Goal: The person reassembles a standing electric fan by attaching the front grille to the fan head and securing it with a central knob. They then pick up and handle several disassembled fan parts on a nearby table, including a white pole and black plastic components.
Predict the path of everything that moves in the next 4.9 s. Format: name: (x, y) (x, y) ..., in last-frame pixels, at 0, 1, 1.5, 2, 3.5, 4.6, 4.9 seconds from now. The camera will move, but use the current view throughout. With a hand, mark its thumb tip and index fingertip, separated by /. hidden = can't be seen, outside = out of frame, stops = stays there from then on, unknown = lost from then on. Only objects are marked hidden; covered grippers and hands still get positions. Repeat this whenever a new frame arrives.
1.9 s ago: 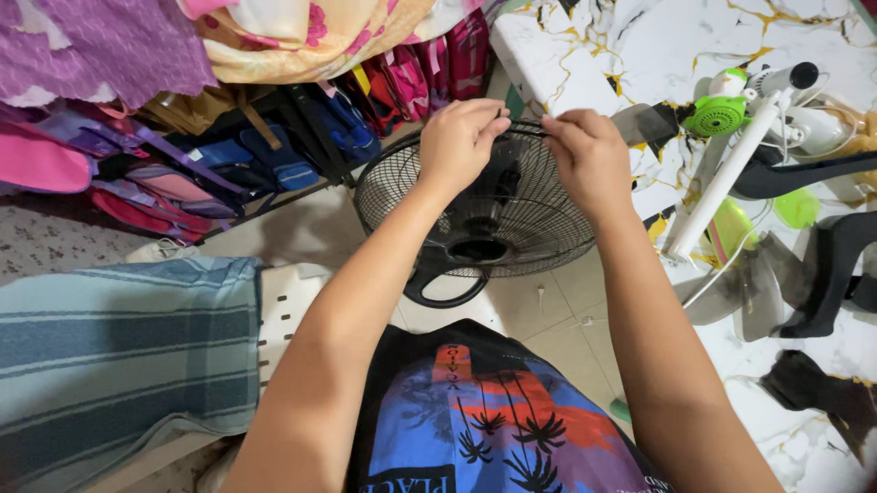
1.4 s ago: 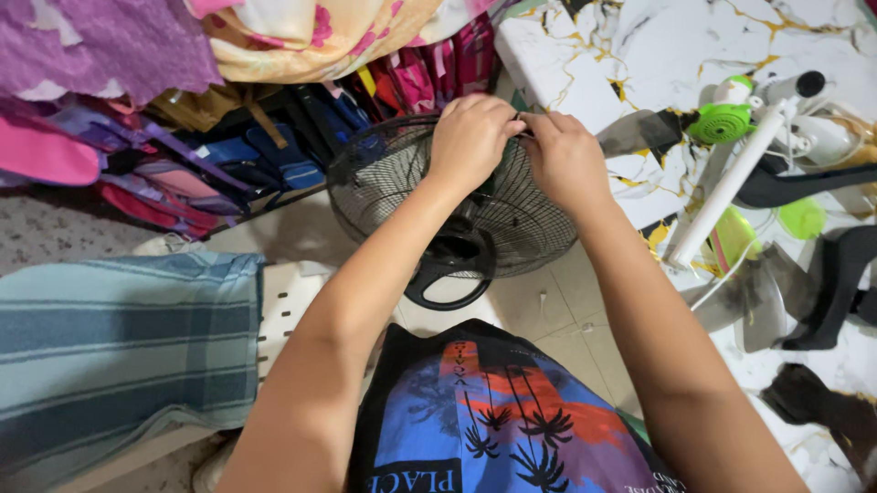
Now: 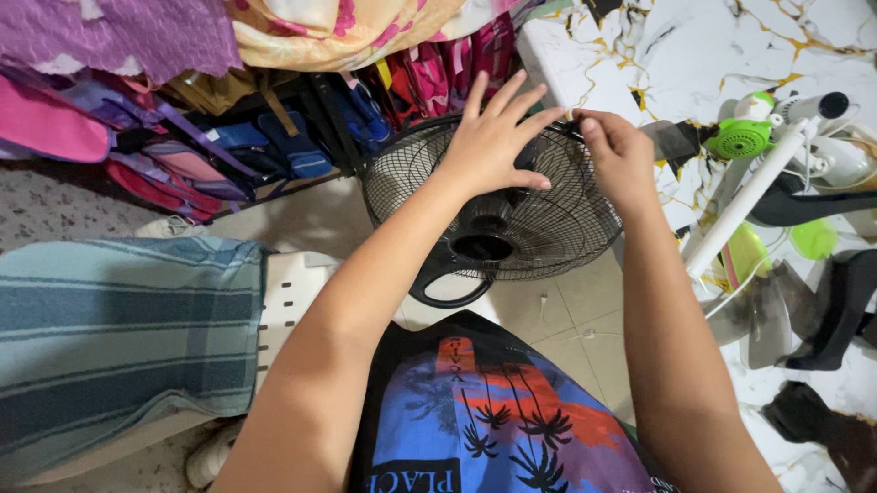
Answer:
black standing fan: (493, 203) (512, 208) (514, 212) (501, 220) (514, 182) (509, 168) (492, 166)
black wire front grille: (489, 219) (503, 224) (507, 230) (499, 237) (502, 204) (487, 181) (470, 181)
left hand: (546, 190)/(561, 106) (557, 204)/(572, 109) (558, 207)/(559, 131) (528, 198)/(506, 126) (593, 206)/(635, 137) (560, 212)/(599, 159) (554, 210)/(583, 169)
right hand: (590, 118)/(581, 113) (576, 143)/(588, 121) (575, 136)/(586, 122) (557, 141)/(561, 120) (628, 199)/(644, 176) (614, 186)/(606, 181) (596, 188)/(602, 184)

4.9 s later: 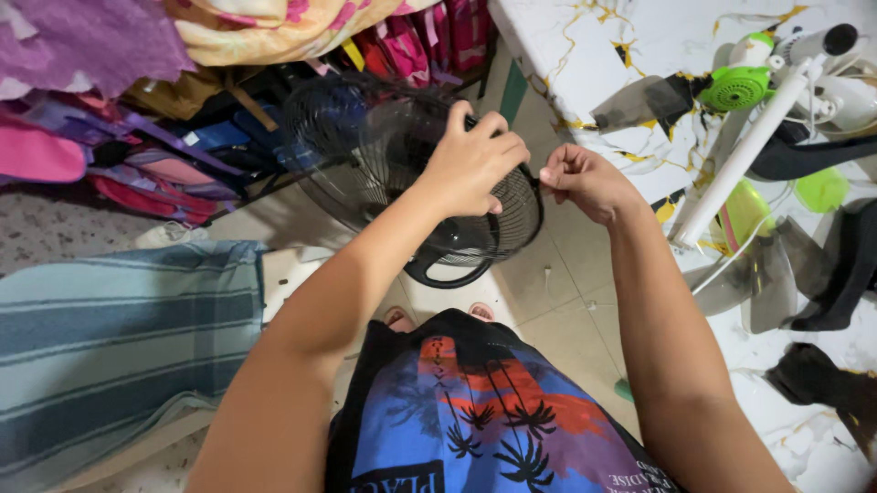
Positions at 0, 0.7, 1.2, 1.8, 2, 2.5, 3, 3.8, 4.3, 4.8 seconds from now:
black standing fan: (425, 171) (423, 185) (411, 191) (412, 200) (414, 213) (417, 212) (431, 223) (470, 212) (478, 208) (477, 190)
black wire front grille: (404, 189) (401, 213) (391, 220) (398, 230) (403, 242) (407, 244) (433, 254) (476, 261) (484, 252) (462, 226)
left hand: (494, 210)/(516, 164) (364, 62)/(380, 104) (365, 57)/(388, 109) (376, 72)/(402, 109) (348, 69)/(369, 70) (379, 121)/(377, 115) (420, 166)/(418, 141) (574, 194)/(573, 194) (584, 194)/(602, 184) (599, 193)/(598, 179)
right hand: (542, 176)/(549, 171) (563, 168)/(509, 185) (556, 176)/(500, 196) (562, 174)/(516, 190) (557, 154)/(530, 159) (493, 140)/(488, 128) (431, 158)/(436, 136) (610, 197)/(599, 193) (618, 189)/(622, 187) (612, 213)/(608, 213)

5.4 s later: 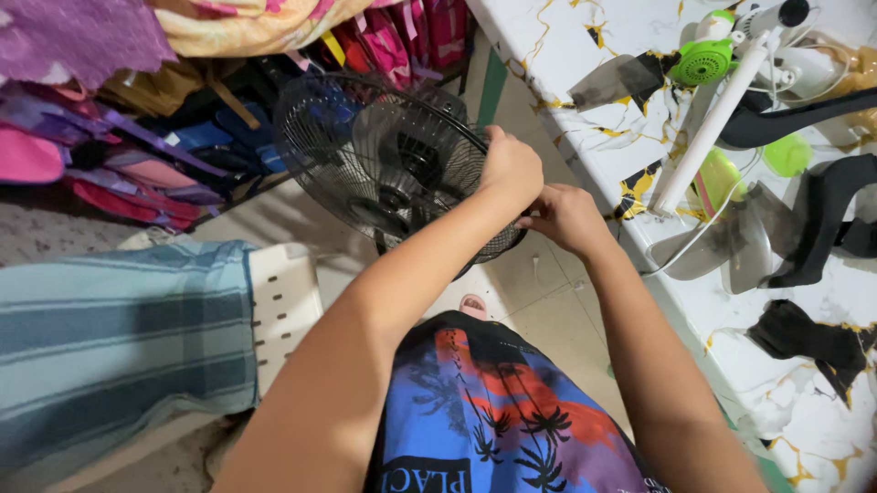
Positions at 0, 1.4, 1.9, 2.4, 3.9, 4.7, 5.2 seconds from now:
black standing fan: (418, 157) (439, 168) (444, 169) (446, 176) (443, 170) (394, 156) (384, 157)
black wire front grille: (391, 185) (399, 195) (403, 193) (414, 207) (442, 208) (392, 192) (370, 189)
left hand: (528, 170)/(519, 163) (526, 180)/(519, 174) (541, 170)/(538, 168) (546, 176)/(529, 169) (319, 123)/(314, 107) (256, 109)/(257, 102) (218, 100)/(227, 85)
right hand: (520, 227)/(527, 206) (538, 250)/(555, 244) (540, 242)/(558, 237) (557, 219)/(556, 254) (591, 176)/(572, 176) (563, 170)/(544, 168) (497, 161)/(468, 166)

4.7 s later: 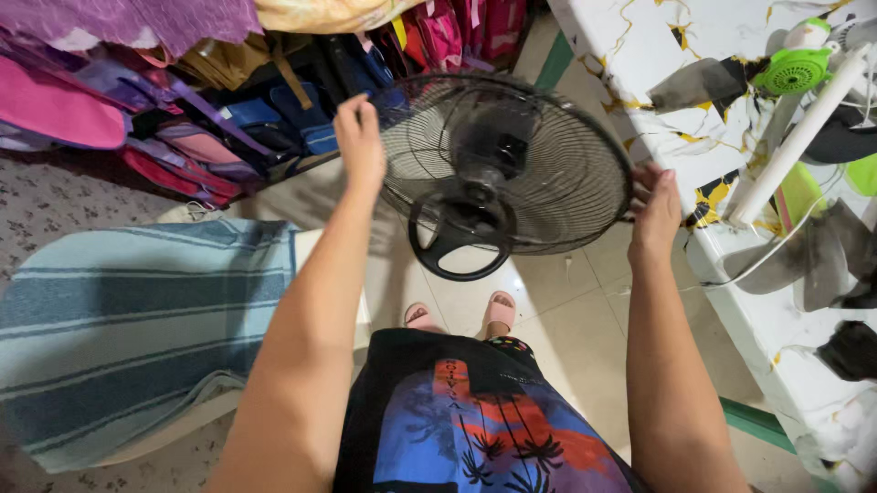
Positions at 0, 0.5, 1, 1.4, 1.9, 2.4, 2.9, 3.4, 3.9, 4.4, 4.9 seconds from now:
black standing fan: (493, 148) (484, 148) (496, 138) (519, 126) (505, 134) (510, 147) (523, 153) (519, 147) (527, 147) (519, 143) (517, 135)
black wire front grille: (486, 185) (466, 180) (457, 165) (471, 152) (470, 155) (473, 170) (481, 175) (475, 172) (486, 174) (478, 170) (475, 166)
left hand: (369, 90)/(365, 84) (333, 78)/(336, 64) (485, 156)/(434, 143) (472, 124)/(426, 117) (449, 166)/(434, 176) (453, 207)/(448, 196) (588, 208)/(512, 160) (564, 188)/(512, 151) (555, 178)/(513, 137) (560, 221)/(508, 152) (573, 206)/(508, 139)
right hand: (670, 175)/(642, 171) (603, 161)/(564, 163) (587, 147)/(545, 163) (592, 121)/(556, 110) (563, 106)/(534, 100) (576, 147)/(543, 162) (564, 159)/(525, 168) (556, 167)/(524, 161) (552, 262)/(555, 161) (556, 262)/(560, 161) (534, 239)/(559, 194)

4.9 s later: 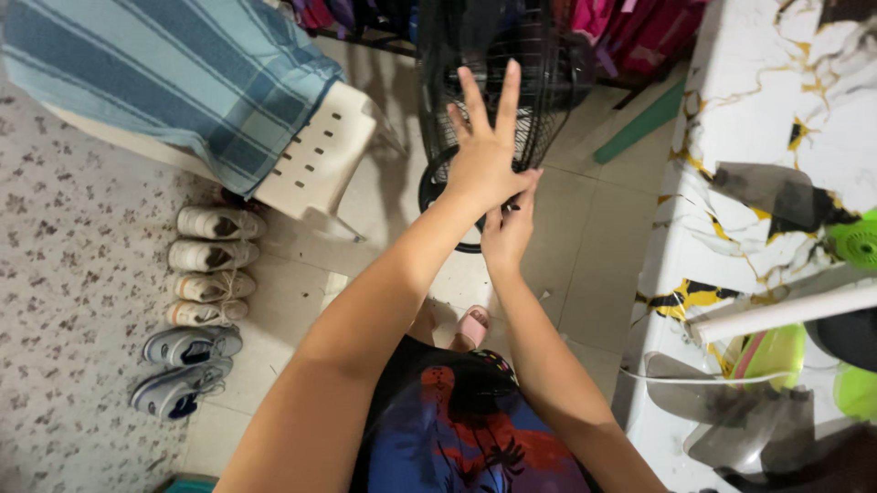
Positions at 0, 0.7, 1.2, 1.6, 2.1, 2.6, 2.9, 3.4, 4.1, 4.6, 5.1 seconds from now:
black standing fan: (528, 82) (529, 82) (530, 81) (515, 91) (532, 125) (484, 84) (484, 91) (483, 91) (456, 64) (450, 61) (448, 41)
black wire front grille: (473, 89) (472, 93) (472, 92) (478, 104) (499, 135) (463, 101) (465, 112) (456, 109) (428, 74) (424, 77) (418, 54)
left hand: (535, 182)/(508, 72) (519, 179)/(515, 67) (520, 181)/(524, 69) (560, 120)/(622, 75) (568, 156)/(607, 82) (526, 156)/(578, 87) (530, 177)/(580, 117) (534, 189)/(554, 156) (517, 153)/(520, 148) (509, 112)/(525, 90) (524, 98)/(514, 89)
right hand: (491, 198)/(538, 171) (504, 203)/(517, 210) (505, 206)/(514, 211) (587, 192)/(599, 192) (618, 114)/(635, 111) (586, 110)/(593, 149) (592, 149)/(579, 181) (584, 176)/(564, 197) (544, 182)/(526, 202) (543, 170)/(524, 188) (525, 150)/(523, 170)

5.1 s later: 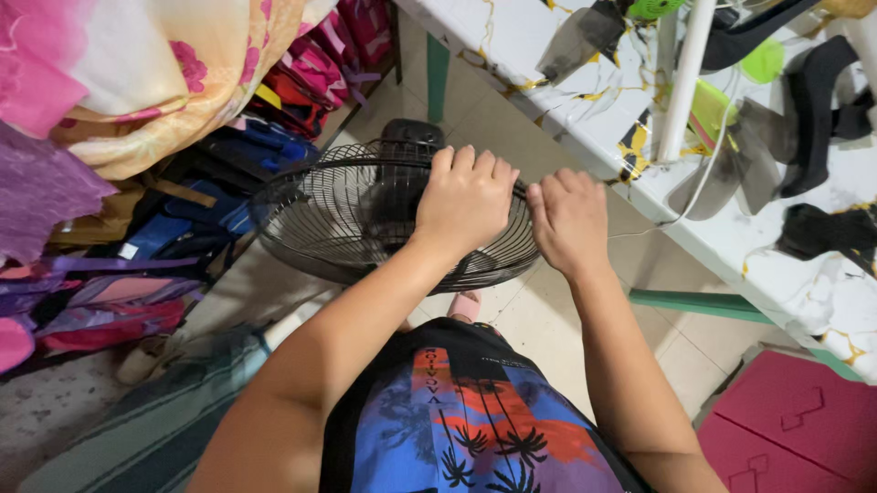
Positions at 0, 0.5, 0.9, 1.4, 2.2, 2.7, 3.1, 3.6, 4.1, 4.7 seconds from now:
black standing fan: (404, 203) (401, 197) (409, 204) (404, 217) (406, 212) (410, 220) (373, 204) (384, 221) (389, 228) (350, 219)
black wire front grille: (397, 236) (389, 229) (402, 238) (399, 244) (401, 244) (404, 249) (357, 245) (379, 252) (387, 268) (350, 252)
left hand: (513, 175)/(495, 178) (534, 186)/(516, 194) (555, 218)/(557, 199) (448, 168)/(410, 119) (405, 189)/(408, 178) (421, 146)/(411, 140) (466, 220)/(454, 216) (300, 162)/(288, 138) (370, 247)/(363, 221) (284, 186)/(285, 179)
right hand: (539, 194)/(549, 205) (546, 176)/(529, 192) (560, 161)/(552, 164) (528, 179)/(515, 167) (495, 204)/(491, 182) (442, 178)/(455, 144) (479, 231)/(480, 209) (440, 200)/(445, 166) (429, 269)/(449, 222) (390, 258)/(407, 189)

